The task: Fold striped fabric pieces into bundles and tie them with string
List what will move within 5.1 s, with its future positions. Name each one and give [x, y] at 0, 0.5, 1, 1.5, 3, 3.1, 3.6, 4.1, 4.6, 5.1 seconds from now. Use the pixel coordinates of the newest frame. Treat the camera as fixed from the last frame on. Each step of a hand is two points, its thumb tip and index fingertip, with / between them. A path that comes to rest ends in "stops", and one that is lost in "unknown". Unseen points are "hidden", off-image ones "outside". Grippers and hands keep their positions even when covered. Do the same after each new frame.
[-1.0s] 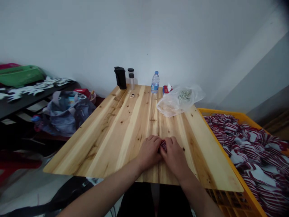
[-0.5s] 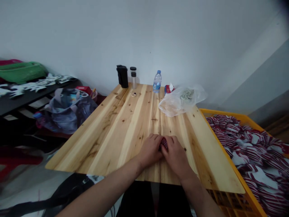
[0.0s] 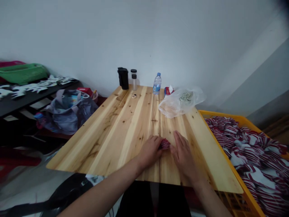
left hand: [162, 149]/[165, 143] [161, 149]/[164, 138] [163, 151]/[165, 134] [160, 151]/[165, 131] [165, 154]/[164, 137] [165, 156]/[165, 141] [167, 154]/[169, 145] [163, 144]/[165, 144] [167, 150]/[169, 145] [170, 150]/[171, 144]
right hand: [169, 147]/[170, 134] [166, 151]/[167, 135] [165, 148]/[165, 137] [161, 146]/[164, 140] [167, 154]/[166, 145] [167, 155]/[166, 147] [169, 151]/[166, 138] [169, 150]/[167, 135] stops

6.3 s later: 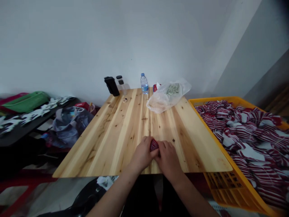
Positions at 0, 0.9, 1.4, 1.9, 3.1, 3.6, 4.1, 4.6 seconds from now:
left hand: [157, 149]/[156, 142] [160, 147]/[160, 144] [163, 149]/[161, 145] [163, 151]/[163, 143] [160, 147]/[161, 142] [155, 149]/[161, 142] [156, 156]/[156, 136] [156, 154]/[154, 137]
right hand: [155, 152]/[156, 145] [158, 152]/[158, 143] [162, 156]/[157, 141] [161, 156]/[156, 134] [157, 151]/[153, 134] [160, 155]/[162, 132] [161, 153]/[158, 149] [163, 156]/[163, 144]

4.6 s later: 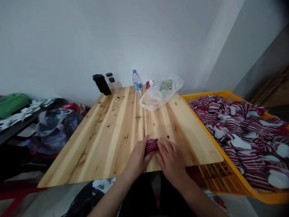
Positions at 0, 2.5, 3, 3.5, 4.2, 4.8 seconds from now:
red and white striped fabric piece: [152, 145] hidden hidden hidden [129, 136] [116, 169]
thin white elastic string: hidden hidden hidden hidden [144, 108] [115, 159]
right hand: [158, 154]/[157, 142] [161, 93]/[162, 91] [165, 90]/[167, 89] [163, 94]/[165, 93] [144, 108]/[147, 110] [116, 160]/[123, 161]

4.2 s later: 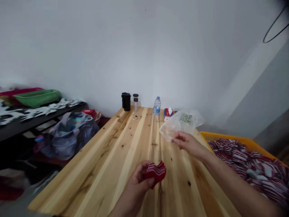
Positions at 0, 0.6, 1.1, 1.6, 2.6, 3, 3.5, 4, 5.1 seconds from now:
red and white striped fabric piece: [156, 172] outside [153, 216] [153, 214] outside outside [145, 214] outside outside
thin white elastic string: [171, 140] [155, 211] outside outside outside outside outside outside outside
left hand: [153, 182]/[151, 166] outside/[146, 210] outside/[146, 211] outside/[150, 205] outside outside outside/[139, 209] outside outside
right hand: [172, 140]/[173, 143] [160, 215]/outside outside unknown

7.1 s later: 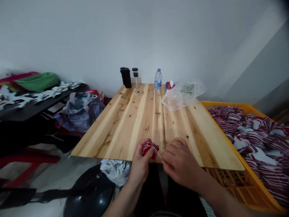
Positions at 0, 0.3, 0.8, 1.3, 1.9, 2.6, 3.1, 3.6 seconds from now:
red and white striped fabric piece: [150, 148] [154, 150] [153, 144] [159, 150] [155, 143] [178, 147] [182, 153] [183, 156]
thin white elastic string: [157, 151] [160, 149] [154, 145] [161, 145] [155, 139] [173, 144] [177, 148] [179, 151]
left hand: [154, 148]/[149, 141] [159, 151]/[154, 144] [153, 141]/[150, 140] [158, 146]/[159, 144] [154, 139]/[155, 136] [167, 143]/[167, 131] [176, 149]/[176, 144] [178, 149]/[177, 148]
right hand: [165, 161]/[165, 164] [168, 146]/[170, 154] [163, 151]/[162, 152] [168, 144]/[168, 148] [163, 158]/[167, 141] [182, 151]/[171, 150] [194, 159]/[184, 146] [187, 158]/[186, 149]

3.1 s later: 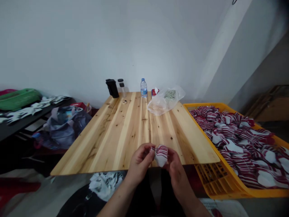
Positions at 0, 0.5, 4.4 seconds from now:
red and white striped fabric piece: [160, 155] [162, 158] [156, 144]
thin white elastic string: [155, 151] [159, 153] [158, 144]
right hand: [169, 158]/[163, 148] [165, 159]/[165, 151] [159, 148]/[160, 134]

